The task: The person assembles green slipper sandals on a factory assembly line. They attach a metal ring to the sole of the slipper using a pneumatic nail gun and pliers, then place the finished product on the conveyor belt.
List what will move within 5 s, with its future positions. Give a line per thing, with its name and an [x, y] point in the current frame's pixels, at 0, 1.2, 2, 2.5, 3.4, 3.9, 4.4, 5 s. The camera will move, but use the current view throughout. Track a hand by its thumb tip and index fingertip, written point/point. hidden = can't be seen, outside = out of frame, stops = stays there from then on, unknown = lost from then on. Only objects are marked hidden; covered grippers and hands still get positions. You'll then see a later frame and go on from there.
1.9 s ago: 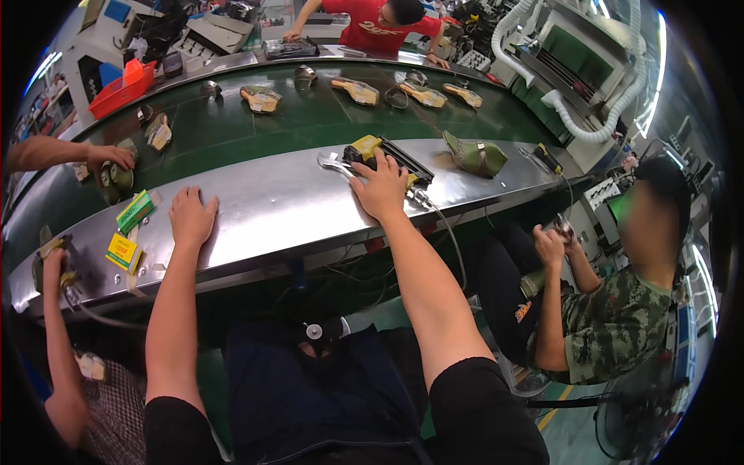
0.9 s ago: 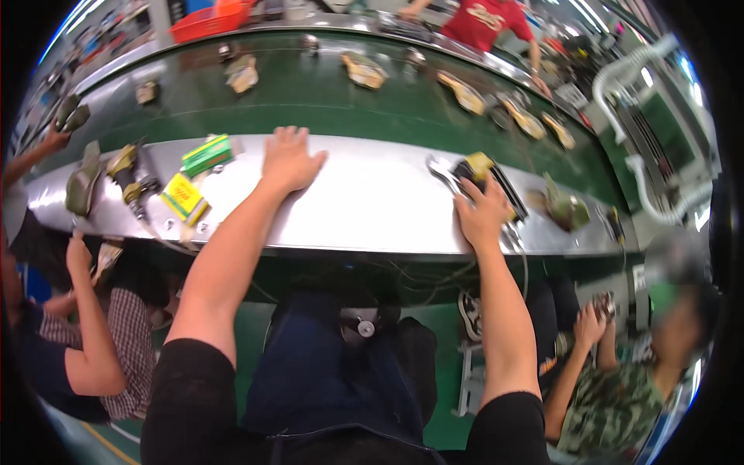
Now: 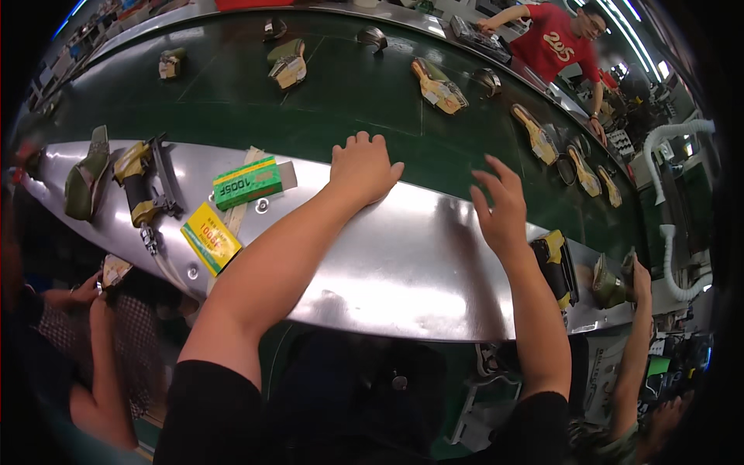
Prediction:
green sandal on a shoe last: [438, 85] [438, 85] [371, 155] [366, 153] [352, 144] [344, 143] [339, 136] [339, 132]
green sandal on a shoe last: [535, 134] [535, 134] [535, 134] [525, 132] [450, 210] stops
metal ring band: [371, 38] [413, 30] [467, 142] [488, 130] [527, 109] [501, 97] [521, 138] [552, 238]
metal ring band: [486, 83] [486, 83] [486, 83] [486, 83] [486, 83] [470, 72] [463, 89] [490, 232]
left hand: [395, 167]/[374, 143] [403, 177]/[383, 158] [415, 184]/[402, 137] [405, 178]/[406, 145] [398, 164]/[392, 129] [399, 166]/[395, 132] [396, 160]/[399, 138] [375, 147]/[372, 131]
right hand: [476, 190]/[477, 173] [402, 40]/[399, 34] [481, 121]/[479, 121] [527, 144]/[538, 146] [506, 111]/[500, 104] [473, 84]/[484, 69] [463, 101]/[467, 99] [531, 274]/[531, 252]

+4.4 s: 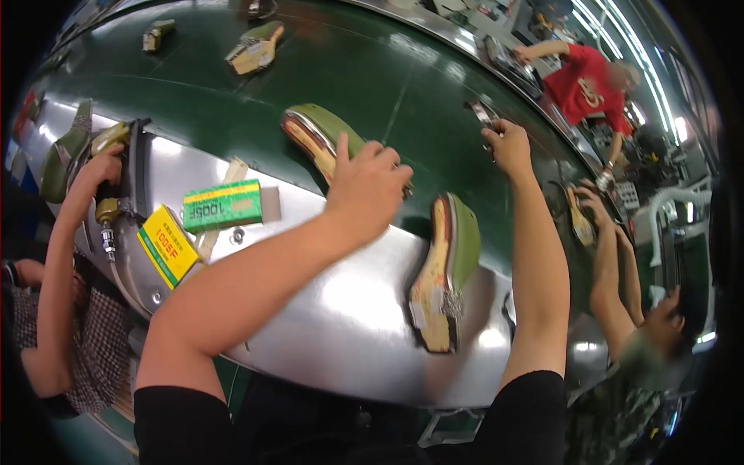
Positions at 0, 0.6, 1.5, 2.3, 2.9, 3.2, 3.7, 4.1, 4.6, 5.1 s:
green sandal on a shoe last: [337, 149] [334, 160] [325, 224] [320, 253] [331, 328] stops
metal ring band: [540, 187] [554, 343] [466, 452] [440, 463] outside outside outside outside [400, 444] [504, 349]
metal ring band: [485, 117] [489, 317] [475, 350] [475, 350] [475, 350] [475, 350] [475, 350] [475, 350] [475, 350] [473, 322]
left hand: [394, 194]/[403, 169] [371, 195]/[370, 177] [315, 280]/[319, 267] [321, 204]/[302, 176] [356, 429]/[366, 423] [360, 429]/[374, 422] [339, 428]/[362, 406] [328, 437]/[355, 413] [374, 410]/[385, 360] [477, 293]/[506, 262]
right hand: [484, 135]/[488, 133] [513, 349]/[519, 329] [431, 455]/[427, 453] outside outside outside outside outside [418, 448]/[426, 460] [488, 367]/[495, 369]

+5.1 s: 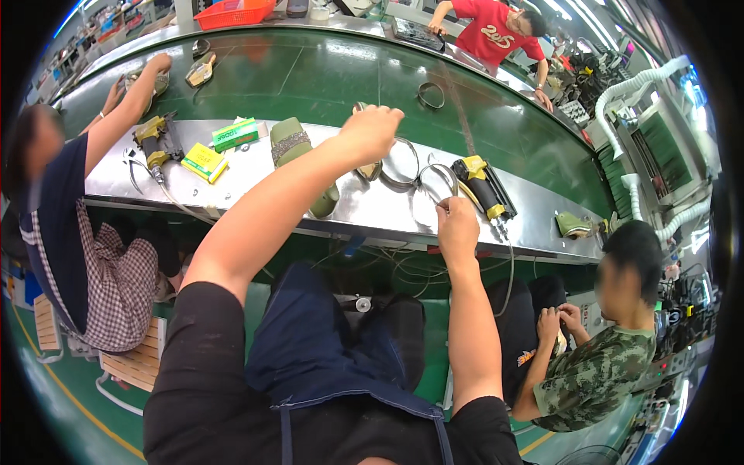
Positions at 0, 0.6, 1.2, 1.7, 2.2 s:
metal ring band: [399, 163] [421, 133] [336, 156] [342, 173] [324, 183]
left hand: [388, 138]/[398, 116] [414, 117]/[413, 120] [314, 155]/[308, 129] [315, 155]/[330, 149] [298, 163]/[313, 147]
right hand: [439, 210]/[445, 209] [443, 203]/[448, 196] [344, 179]/[352, 162] [372, 154]/[362, 152] [335, 215]/[328, 204]

